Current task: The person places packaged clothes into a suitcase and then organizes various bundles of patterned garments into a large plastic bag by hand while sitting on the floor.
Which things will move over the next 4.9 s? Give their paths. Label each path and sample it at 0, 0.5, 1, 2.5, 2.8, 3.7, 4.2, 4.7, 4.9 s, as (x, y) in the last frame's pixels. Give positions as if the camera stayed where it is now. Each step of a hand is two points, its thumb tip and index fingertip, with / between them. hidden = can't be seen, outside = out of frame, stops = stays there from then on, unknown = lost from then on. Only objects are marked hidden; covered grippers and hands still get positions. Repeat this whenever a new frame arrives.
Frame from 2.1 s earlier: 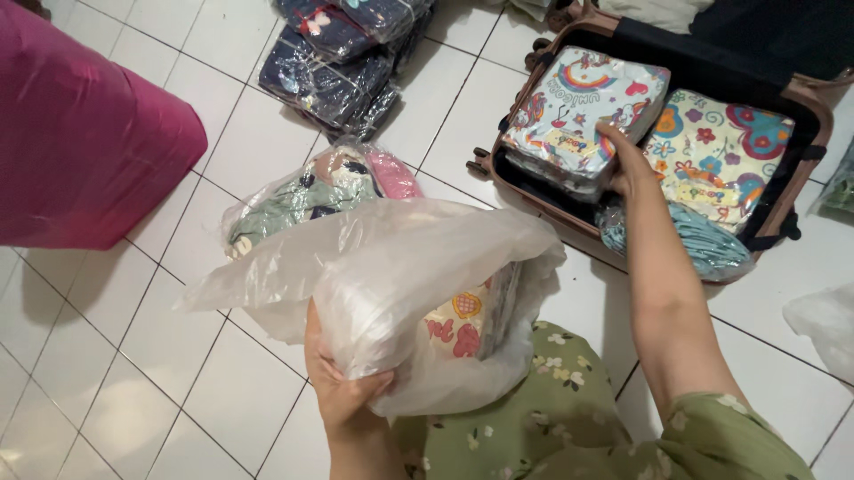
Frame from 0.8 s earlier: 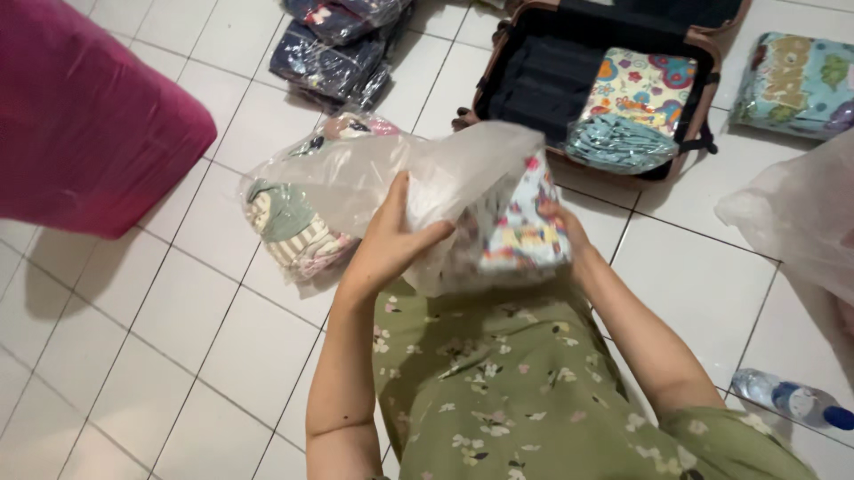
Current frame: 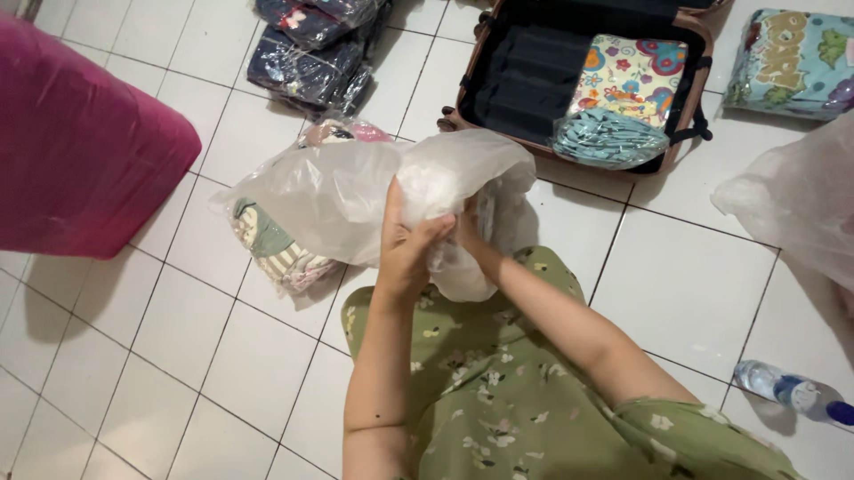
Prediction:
translucent white plastic bag: (400, 200) (404, 195) (390, 196) (380, 209) (400, 207) (405, 197) (390, 226) (382, 213) (382, 213)
rainbow unicorn print clothing package: (483, 213) (480, 200) (472, 193) hidden hidden hidden hidden hidden hidden
colorful butterfly print clothing package: (630, 83) (630, 83) (628, 78) (489, 204) (485, 201) hidden hidden hidden hidden
left hand: (444, 223)/(413, 167) (444, 209)/(410, 159) (420, 220)/(385, 173) (448, 223)/(418, 176) (461, 220)/(431, 168) (475, 200)/(445, 151) (467, 232)/(398, 182) (418, 283)/(403, 270) (421, 287)/(404, 264)
right hand: (435, 214)/(434, 191) (587, 141)/(577, 146) (621, 96)/(630, 109) (502, 204)/(479, 194) (465, 209)/(463, 194) (477, 200)/(472, 174) (540, 224)/(556, 209) (540, 205)/(551, 178) (573, 216)/(563, 166)

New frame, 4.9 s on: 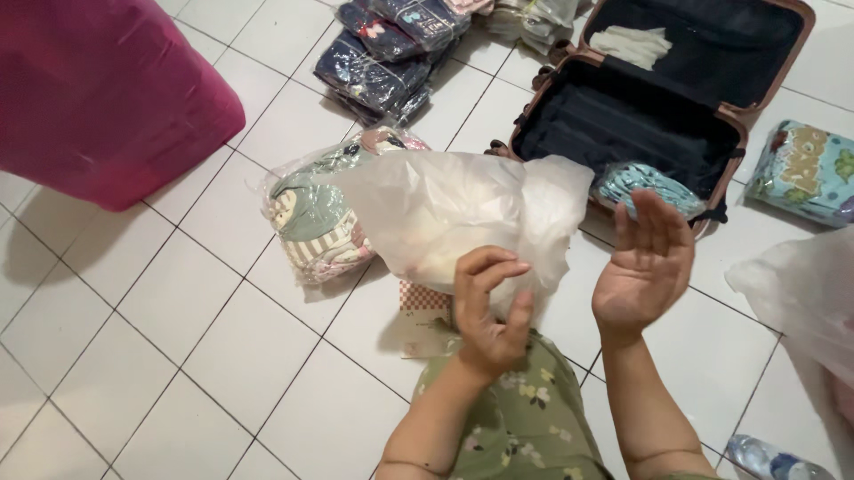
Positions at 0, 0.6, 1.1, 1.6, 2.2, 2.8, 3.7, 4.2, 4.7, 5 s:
left hand: (528, 288)/(521, 262) (528, 219)/(517, 94) unknown
right hand: (673, 252)/(666, 208) (716, 181)/(661, 76) unknown

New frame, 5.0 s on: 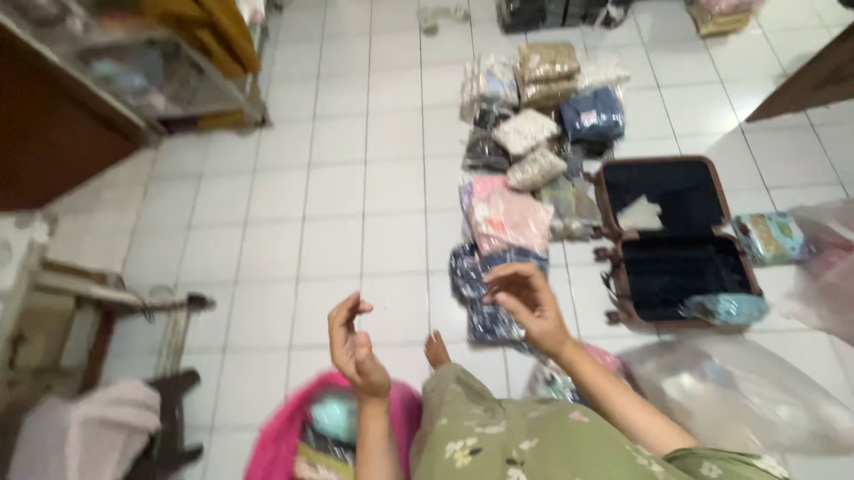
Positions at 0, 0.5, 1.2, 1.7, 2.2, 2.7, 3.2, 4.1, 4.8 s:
translucent white plastic bag: (734, 397) (734, 397) (734, 397) (734, 397) (734, 397) (734, 397) (719, 388) (676, 398) (662, 313)
left hand: (359, 331)/(354, 296) (301, 178)/(306, 157) (363, 62)/(377, 50) (379, 30)/(403, 27) (448, 51)/(477, 58) (561, 116)/(584, 125) (680, 227)/(686, 232) (680, 205)/(681, 205) (521, 137)/(527, 128)
right hand: (496, 298)/(496, 275) (375, 210)/(363, 185) (342, 55)/(328, 28) outside (384, 16)/outside (586, 271)/(617, 270) (792, 398)/outside (745, 378)/(752, 383) (744, 273)/(749, 282)

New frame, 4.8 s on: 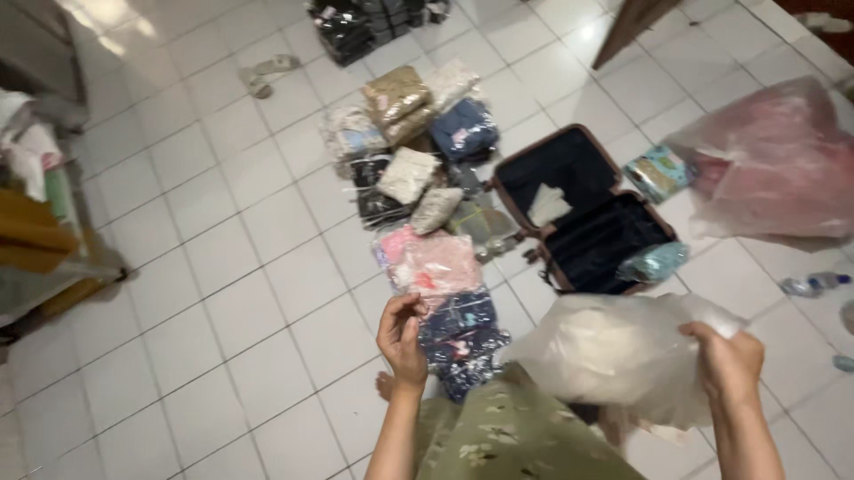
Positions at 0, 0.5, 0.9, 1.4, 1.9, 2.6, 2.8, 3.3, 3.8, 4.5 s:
translucent white plastic bag: (624, 353) (401, 291) (239, 267) (188, 225) (172, 139) (240, 129) (250, 134) stops
colorful butterfly print clothing package: hidden hidden hidden hidden hidden hidden (256, 121) (258, 123) (258, 123) (279, 137)
left hand: (415, 320)/(416, 300) (295, 344)/(293, 320) (273, 282)/(216, 246) (180, 187)/(166, 177) (165, 119)/(163, 119) (234, 122)/(233, 116) (247, 124)/(245, 114) (251, 128)/(235, 105) (239, 139)/(222, 119) (246, 139)/(226, 122)
right hand: (687, 330)/(695, 336) (437, 251)/(439, 249) (236, 200)/(237, 198) (170, 153)/(173, 158) (171, 93)/(170, 100) (252, 106)/(251, 111) (274, 109)/(273, 115) (348, 137)/(353, 131) (357, 134)/(366, 130) (280, 157)/(296, 149)

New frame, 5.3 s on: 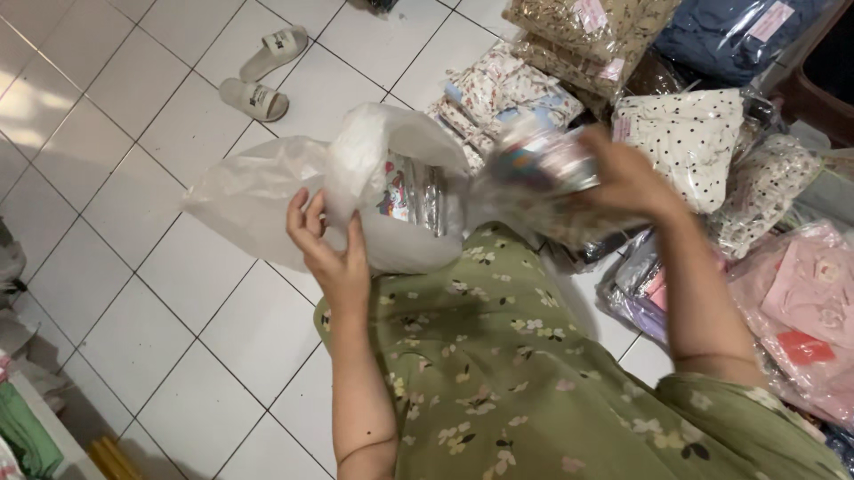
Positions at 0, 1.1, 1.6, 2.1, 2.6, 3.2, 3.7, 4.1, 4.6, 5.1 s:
translucent white plastic bag: (340, 197) (329, 187) (326, 203) (326, 203) (326, 203) (326, 203) (326, 203) (326, 203) (298, 227) (310, 227)
colorful butterfly print clothing package: (547, 180) (637, 153) stops
tied bundle of white and blue floral garments: (504, 104) (497, 116) (496, 89) (596, 126) (538, 192) (548, 220) (573, 230) (584, 201) (508, 168) (503, 134)
left hand: (358, 215)/(303, 193) (453, 229)/(436, 219) (484, 211)/(477, 196) (528, 175)/(549, 166) (470, 183)/(500, 172) (450, 199)/(445, 185) (533, 257)/(484, 197) (417, 185)/(406, 176) (344, 254)/(346, 167) (363, 265)/(308, 196)
right hand: (569, 202)/(577, 148) (500, 121)/(512, 118) (522, 16)/(537, 29) outside (762, 96)/(750, 100) (573, 168)/(558, 164) (528, 232)/(513, 229) (519, 184)/(503, 180) (453, 155)/(441, 151) (437, 141)/(427, 136)

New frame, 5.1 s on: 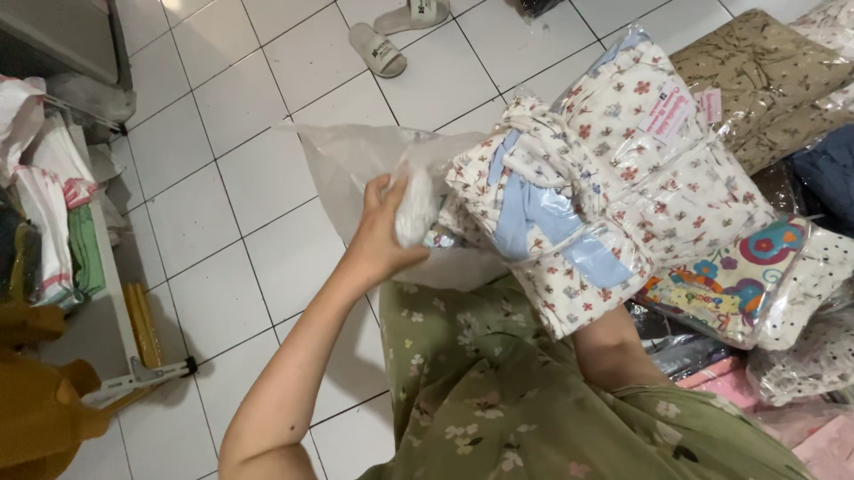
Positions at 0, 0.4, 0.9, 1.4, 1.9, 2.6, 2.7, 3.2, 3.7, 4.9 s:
translucent white plastic bag: (394, 197) (363, 176) (334, 179) (312, 181) (324, 180) (325, 181) (321, 180) (322, 181) (322, 180) (381, 188)
tied bundle of white and blue floral garments: (600, 187) (564, 212) (504, 245) (464, 234) (449, 240) (450, 235) (447, 228) (438, 232) (428, 219) (470, 192)
left hand: (425, 251)/(405, 172) (464, 199)/(412, 137) (410, 189)/(408, 168) (374, 138)/(387, 137) (392, 149)/(385, 127) (357, 153)/(369, 147) (359, 152)/(370, 144) (443, 171)/(383, 131) (437, 159)/(373, 125) (399, 194)/(409, 143)
right hand: (536, 166)/(527, 156) (512, 201)/(504, 191) (476, 228)/(468, 216) (447, 223)/(442, 213) (444, 217)/(440, 204) (454, 197)/(455, 180) (450, 192)/(451, 175) (425, 183)/(430, 164) (404, 318)/(379, 250) (395, 230)/(381, 217)

